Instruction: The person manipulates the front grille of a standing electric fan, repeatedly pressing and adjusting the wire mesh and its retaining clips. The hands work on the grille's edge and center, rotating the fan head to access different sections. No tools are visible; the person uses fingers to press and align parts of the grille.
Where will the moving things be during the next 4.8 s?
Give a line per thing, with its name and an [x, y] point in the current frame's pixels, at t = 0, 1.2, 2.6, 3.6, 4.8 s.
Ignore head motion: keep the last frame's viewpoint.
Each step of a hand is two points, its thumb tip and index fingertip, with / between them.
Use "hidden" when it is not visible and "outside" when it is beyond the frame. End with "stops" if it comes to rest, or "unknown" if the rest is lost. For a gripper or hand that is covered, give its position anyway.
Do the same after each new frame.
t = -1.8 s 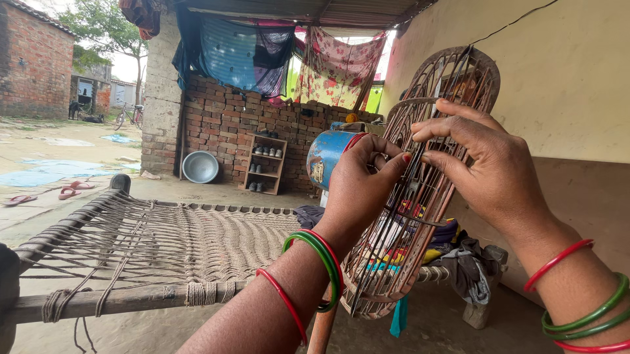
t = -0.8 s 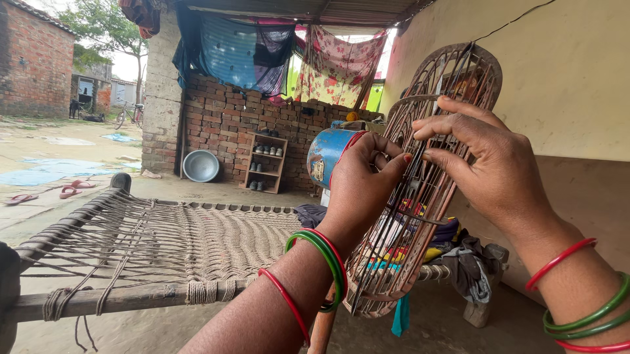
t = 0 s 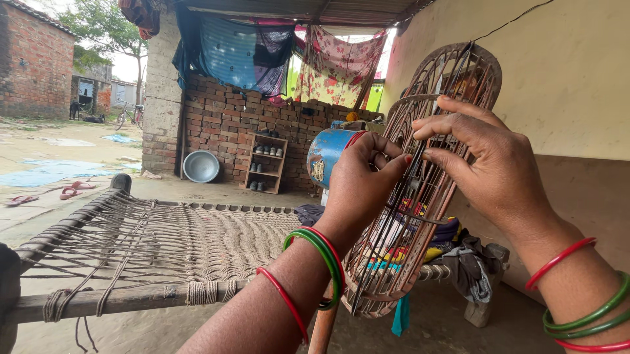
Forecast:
left hand: [412, 157]/[397, 159] [406, 161]/[389, 155] [409, 196]/[415, 148] [418, 204]/[410, 148] [423, 201]/[413, 140]
right hand: [426, 153]/[423, 129] [425, 155]/[422, 129] [428, 149]/[434, 128] [429, 150]/[443, 124] [431, 151]/[441, 125]

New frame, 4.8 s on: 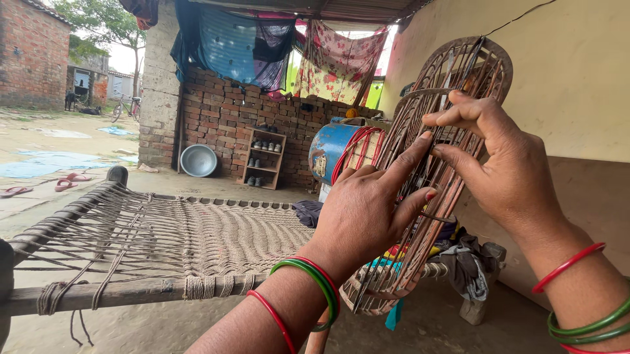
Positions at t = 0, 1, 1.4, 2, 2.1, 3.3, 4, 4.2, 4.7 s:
standing fan with rusty wire grille and blue motor: [423, 178] [424, 175] [422, 177] [424, 179] [424, 180] [417, 187] [413, 188] stops
left hand: [425, 200]/[417, 136] [434, 199]/[413, 133] [446, 194]/[422, 120] [426, 216]/[415, 145] [427, 212]/[415, 151] [414, 150]/[418, 138] [420, 164]/[420, 148] [397, 141]/[387, 127] [419, 139]/[399, 141]

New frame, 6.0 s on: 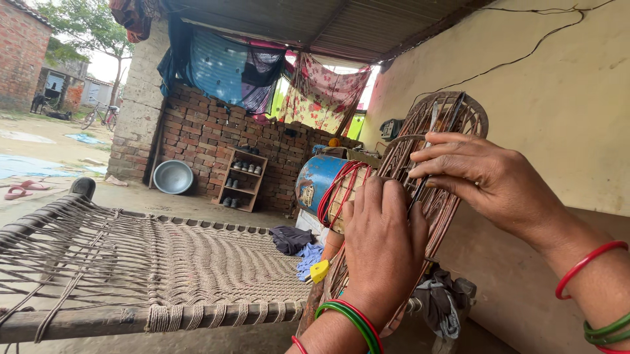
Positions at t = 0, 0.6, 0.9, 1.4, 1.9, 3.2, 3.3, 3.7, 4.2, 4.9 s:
standing fan with rusty wire grille and blue motor: [406, 214] [404, 212] [404, 212] [403, 215] [401, 217] [396, 224] [395, 224] [401, 222] [399, 221] [402, 214]
left hand: [420, 208]/[403, 202] [417, 211]/[412, 185] [415, 212]/[406, 187] [407, 222]/[407, 185] [408, 221]/[398, 201] [411, 185]/[384, 158] [412, 187]/[386, 160] [405, 198]/[382, 162] [400, 212]/[377, 175] [390, 203]/[374, 176]
right hand: [430, 186]/[416, 170] [425, 181]/[419, 170] [426, 180]/[420, 166] [427, 181]/[425, 159] [426, 185]/[421, 163] [424, 187]/[422, 164] [425, 187]/[423, 165] [426, 185]/[424, 170] [463, 166]/[456, 151] [455, 145]/[447, 134]

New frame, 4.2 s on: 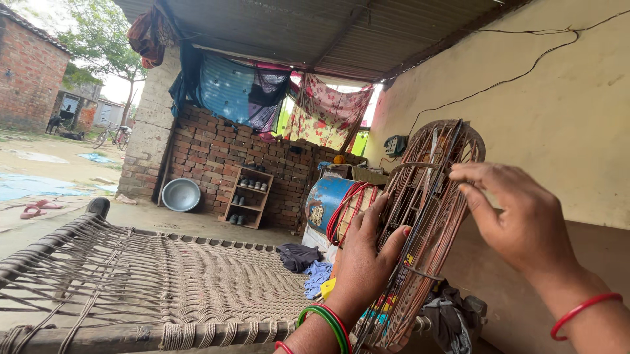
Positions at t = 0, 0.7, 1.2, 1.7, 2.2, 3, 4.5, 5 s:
standing fan with rusty wire grille and blue motor: [406, 241] [408, 234] [408, 230] [406, 227] [409, 228] [401, 233] stops
left hand: [406, 232]/[383, 197] [397, 224]/[380, 198] [403, 166]/[402, 150] [430, 163]/[416, 157] [431, 161]/[421, 156] [396, 169]/[385, 173] [427, 171]/[429, 154] [423, 168]/[426, 159]
right hand: [463, 190]/[455, 176] [455, 169]/[447, 159] [448, 173]/[437, 165] [451, 174]/[439, 164] [448, 170]/[441, 163] [442, 174]/[453, 155] [434, 175]/[456, 149] [434, 175]/[460, 147]

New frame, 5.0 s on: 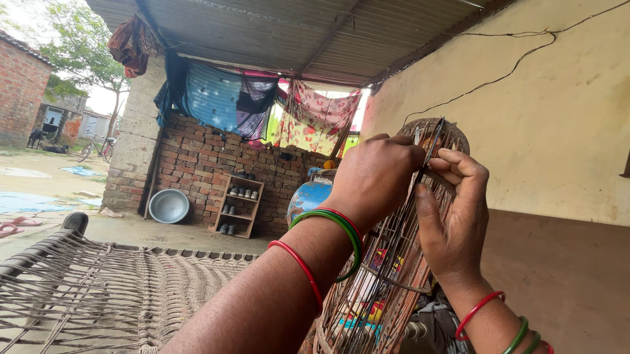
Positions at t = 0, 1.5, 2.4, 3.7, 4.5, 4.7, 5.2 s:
left hand: [408, 176]/[411, 167] [372, 185]/[369, 170] [379, 169]/[379, 172] [356, 278]/[349, 264] [374, 275]/[376, 263] [370, 280]/[374, 272] [356, 277]/[368, 265]
right hand: [420, 185]/[446, 154] [425, 187]/[449, 162] [416, 187]/[430, 170] [407, 212]/[406, 190] [408, 206]/[405, 187] stops

